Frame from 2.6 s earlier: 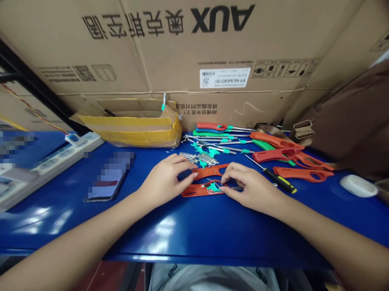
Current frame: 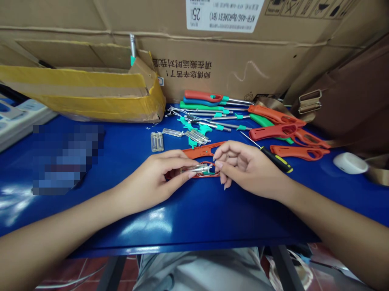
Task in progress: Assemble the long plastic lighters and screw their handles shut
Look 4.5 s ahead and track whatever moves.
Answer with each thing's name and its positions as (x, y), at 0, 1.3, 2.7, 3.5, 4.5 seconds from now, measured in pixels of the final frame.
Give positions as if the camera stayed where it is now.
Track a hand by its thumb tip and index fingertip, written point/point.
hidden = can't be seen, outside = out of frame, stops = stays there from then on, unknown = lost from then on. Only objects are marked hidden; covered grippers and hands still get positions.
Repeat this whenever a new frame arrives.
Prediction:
left hand: (194, 174)/(204, 167) (192, 168)/(202, 161) (195, 171)/(205, 166) (196, 168)/(201, 162) (197, 166)/(202, 163)
right hand: (214, 168)/(216, 162) (214, 169)/(211, 178) (215, 168)/(213, 179) (212, 165)/(213, 167) (211, 166)/(214, 167)

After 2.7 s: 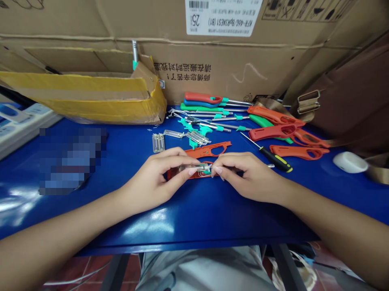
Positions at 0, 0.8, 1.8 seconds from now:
right hand: (215, 168)/(214, 179) (213, 164)/(214, 167) (211, 166)/(214, 167)

